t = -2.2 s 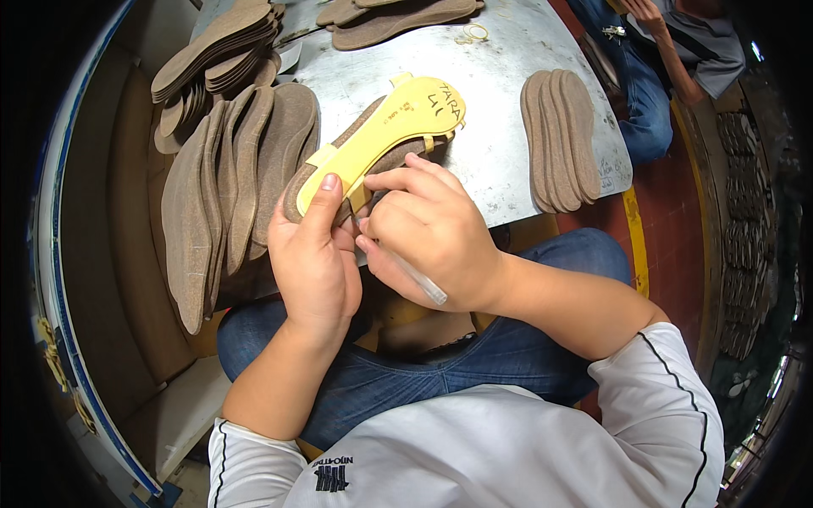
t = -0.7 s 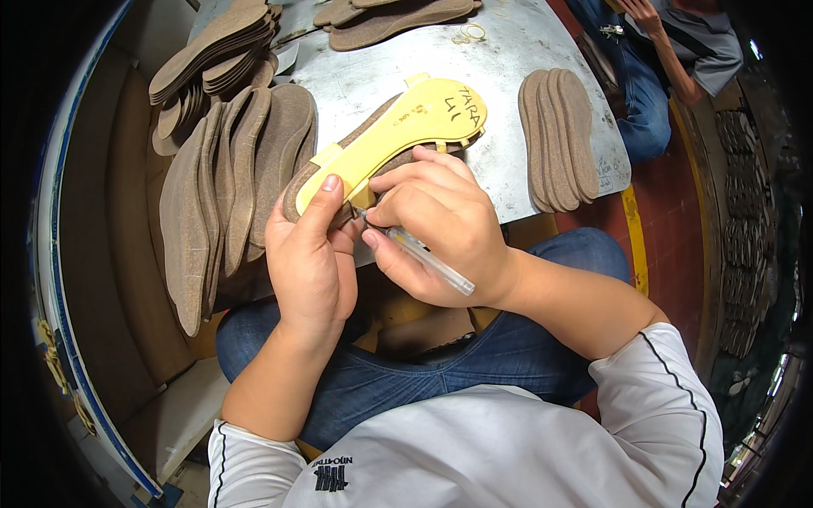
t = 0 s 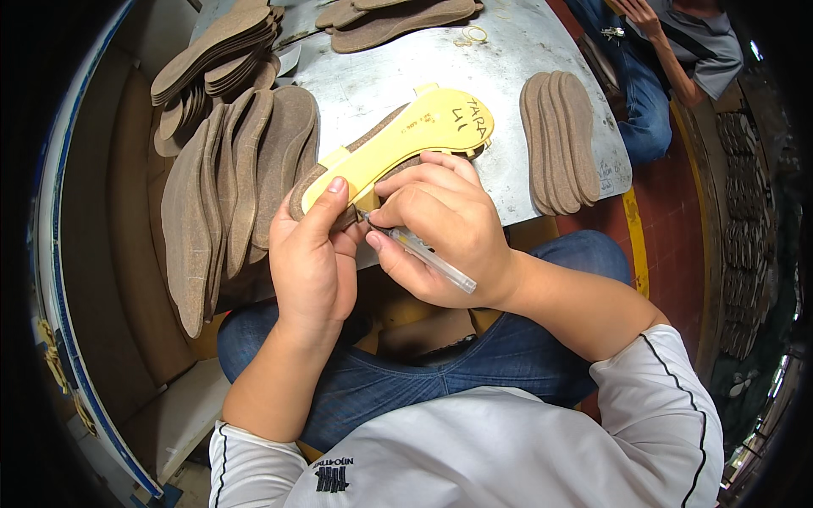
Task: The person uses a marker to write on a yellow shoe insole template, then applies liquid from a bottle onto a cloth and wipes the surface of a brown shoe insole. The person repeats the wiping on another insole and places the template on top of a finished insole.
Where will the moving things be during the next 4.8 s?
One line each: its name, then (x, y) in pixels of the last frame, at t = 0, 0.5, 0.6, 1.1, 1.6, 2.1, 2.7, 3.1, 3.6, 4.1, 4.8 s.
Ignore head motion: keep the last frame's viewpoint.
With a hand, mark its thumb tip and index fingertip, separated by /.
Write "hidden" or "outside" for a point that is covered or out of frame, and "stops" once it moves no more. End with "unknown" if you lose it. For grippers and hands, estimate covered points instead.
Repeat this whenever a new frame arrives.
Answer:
yellow insole template: (396, 142) (401, 148) (401, 149) (402, 151) (405, 158) (411, 155) (419, 149) (415, 170) (427, 170) (431, 162) (424, 148)
brown insole: (393, 150) (396, 152) (396, 153) (397, 154) (399, 159) (406, 155) (411, 138) (410, 152) (423, 150) (426, 141) (417, 129)
clear marker pen: (422, 251) (424, 250) (424, 248) (425, 245) (425, 242) (431, 237) (444, 225) (493, 185) (511, 166) (541, 146) (572, 105)
left hand: (332, 179)/(342, 162) (340, 180)/(348, 165) (341, 181)/(350, 163) (343, 183)/(352, 166) (346, 183)/(355, 168) (347, 185)/(356, 169) (347, 184)/(356, 161) (363, 188)/(369, 155) (365, 191)/(370, 155) (352, 186)/(364, 155) (335, 182)/(345, 143)
right hand: (380, 238)/(387, 226) (383, 236)/(390, 224) (384, 236)/(391, 223) (386, 234)/(391, 218) (388, 234)/(393, 218) (391, 229)/(396, 212) (398, 209)/(405, 189) (437, 160)/(445, 136) (457, 135)/(450, 115) (491, 109)/(481, 89) (535, 54)/(503, 77)

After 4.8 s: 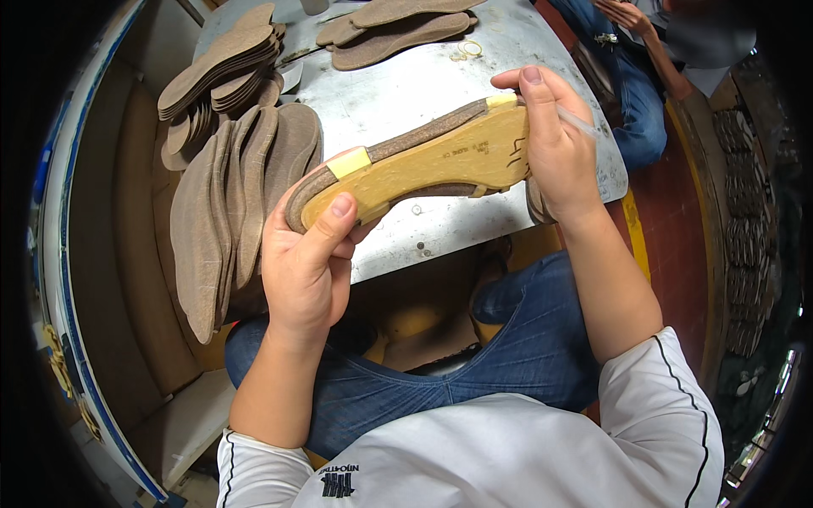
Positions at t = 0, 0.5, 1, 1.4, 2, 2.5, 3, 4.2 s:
yellow insole template: (422, 163) (408, 156) (409, 156) (414, 130) (418, 121) (416, 123) (410, 123) (322, 182)
brown insole: (415, 145) (402, 138) (401, 138) (409, 123) (413, 115) (413, 119) (414, 134) (330, 185)
clear marker pen: (561, 116) (550, 105) (546, 101) (567, 90) (569, 89) (562, 90) (550, 86) (409, 250)
left hand: (339, 196)/(348, 159) (336, 178)/(347, 149) (343, 178)/(352, 148) (298, 185)/(308, 155) (295, 187)/(310, 152) (294, 187)/(317, 155) (315, 191)/(329, 160) (314, 168)/(319, 129)
right hand: (524, 68)/(496, 91) (500, 86)/(492, 87) (496, 96)/(495, 82) (535, 73)/(498, 61) (519, 100)/(489, 55) (515, 95)/(482, 56) (512, 82)/(480, 60) (379, 277)/(354, 187)

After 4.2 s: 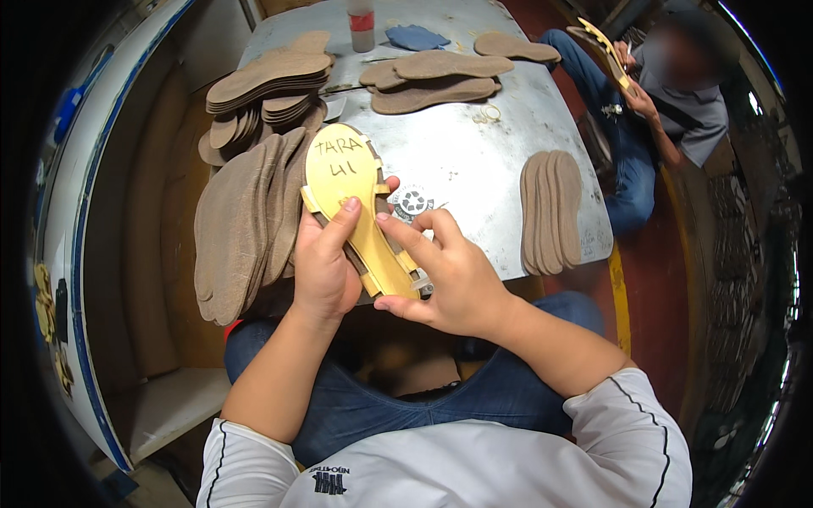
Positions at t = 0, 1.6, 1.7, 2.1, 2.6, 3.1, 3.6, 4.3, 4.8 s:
clear marker pen: (420, 279) (413, 296) (413, 296) (409, 292) (408, 297) (409, 298) (409, 299) (411, 299) (427, 279)
left hand: (354, 197)/(361, 164) (293, 203)/(344, 147) (293, 204)/(343, 147) (312, 204)/(342, 142) (320, 199)/(341, 143) (336, 207)/(349, 149) (327, 200)/(342, 146) (336, 208)/(343, 147) (338, 200)/(350, 154)
right hand: (389, 300)/(385, 219) (416, 299)/(366, 244) (416, 299)/(366, 244) (415, 295)/(365, 241) (415, 299)/(367, 239) (416, 299)/(368, 241) (418, 300)/(368, 241) (419, 299)/(369, 241) (412, 298)/(369, 239)

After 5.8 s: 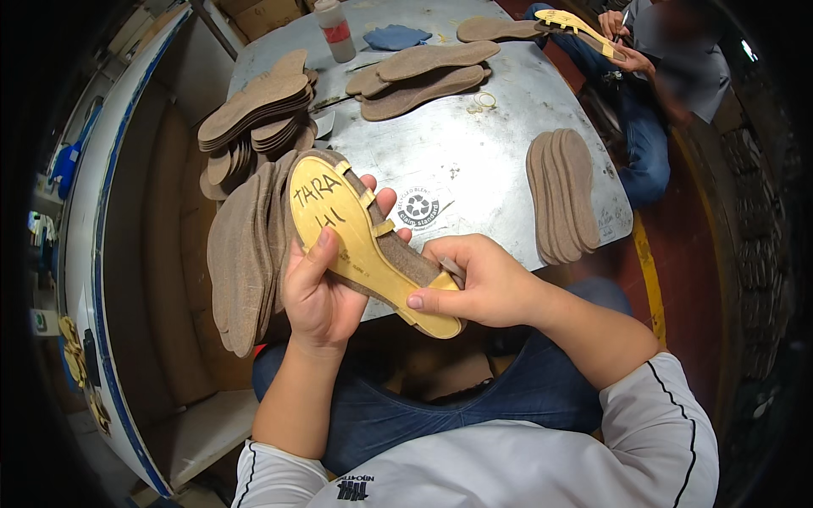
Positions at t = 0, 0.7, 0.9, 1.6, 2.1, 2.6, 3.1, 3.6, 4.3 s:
yellow insole template: (358, 249) (353, 248) (351, 249) (348, 250) (359, 251) (355, 247) (355, 246) (345, 239) (344, 241)
brown insole: (375, 245) (371, 245) (369, 245) (367, 247) (372, 246) (371, 242) (371, 243) (359, 234) (357, 236)
left hand: (324, 225)/(330, 174) (321, 233)/(327, 174) (321, 236)/(328, 177) (324, 249)/(327, 179) (349, 257)/(355, 188) (340, 246)/(342, 181) (343, 245)/(343, 179) (314, 217)/(310, 167) (308, 210)/(310, 167)
right hand: (410, 303)/(431, 296) (411, 307)/(435, 295) (411, 308)/(432, 296) (410, 312)/(424, 291) (411, 308)/(416, 274) (411, 310)/(420, 283) (411, 310)/(426, 291) (415, 301)/(407, 289) (413, 298)/(404, 279)

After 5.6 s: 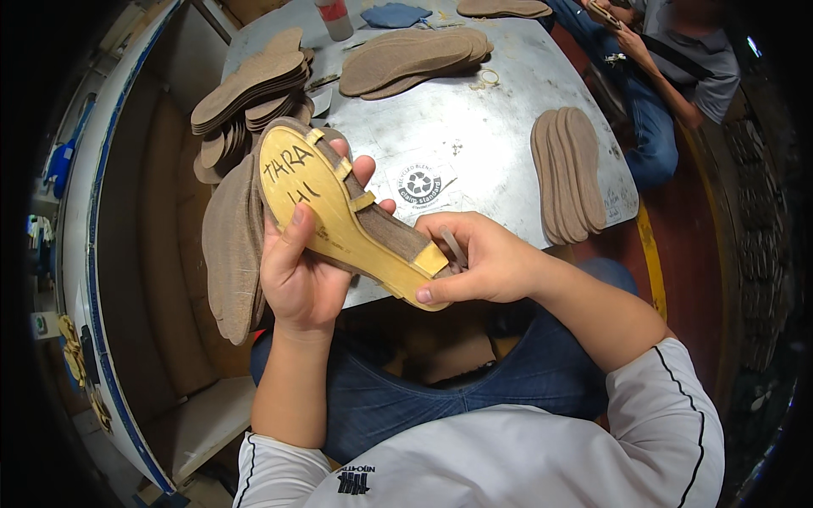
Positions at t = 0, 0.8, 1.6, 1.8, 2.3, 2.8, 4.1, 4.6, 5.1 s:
yellow insole template: (338, 222) (343, 223) (347, 225) (345, 224) (346, 224) (370, 229) (354, 227) stops
brown insole: (356, 215) (360, 216) (364, 220) (362, 218) (362, 218) (370, 224) (356, 229) stops
clear marker pen: (455, 249) (453, 252) (454, 256) (454, 257) (450, 260) (441, 262) (438, 248) (439, 250) (438, 255)
left hand: (296, 203)/(301, 143) (309, 205)/(314, 144) (313, 195)/(321, 144) (313, 201)/(323, 146) (326, 223)/(338, 155) (361, 234)/(368, 160) (313, 180)/(328, 149) stops
right hand: (419, 300)/(411, 271) (422, 302)/(415, 277) (422, 301)/(410, 272) (422, 305)/(409, 277) (426, 309)/(421, 285) (429, 300)/(427, 270) (421, 272)/(412, 254) (418, 271)/(409, 259) (422, 277)/(412, 268)

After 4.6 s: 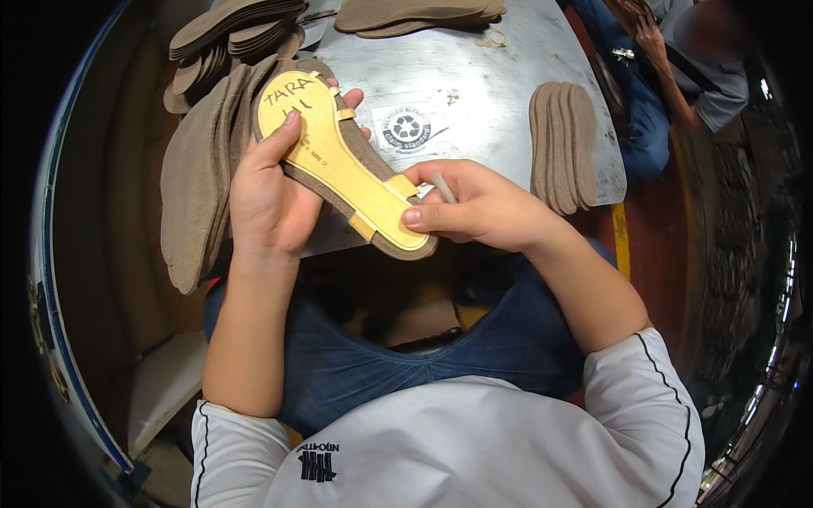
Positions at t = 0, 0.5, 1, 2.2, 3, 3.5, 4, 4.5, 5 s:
yellow insole template: (333, 165) (329, 165) (330, 161) (456, 107) stops
brown insole: (339, 163) (335, 164) (326, 164) (375, 177) (374, 171) (341, 140) stops
clear marker pen: (443, 189) (440, 196) (433, 198) (504, 131) (492, 139) stops
squeeze bottle with red label: outside outside outside outside outside outside (363, 76) (371, 92) (365, 91)
left hand: (293, 108)/(318, 83) (296, 109)/(320, 80) (301, 107)/(318, 74) (364, 125)/(351, 108) (450, 172)/(395, 117) (456, 174)/(404, 121) (447, 140)/(362, 70) (437, 142)/(384, 96) (431, 132)/(376, 85)
right hand: (401, 219)/(388, 206) (403, 227)/(390, 216) (403, 230)/(394, 208) (479, 139)/(502, 111) outside outside (405, 129)/(377, 62) outside outside

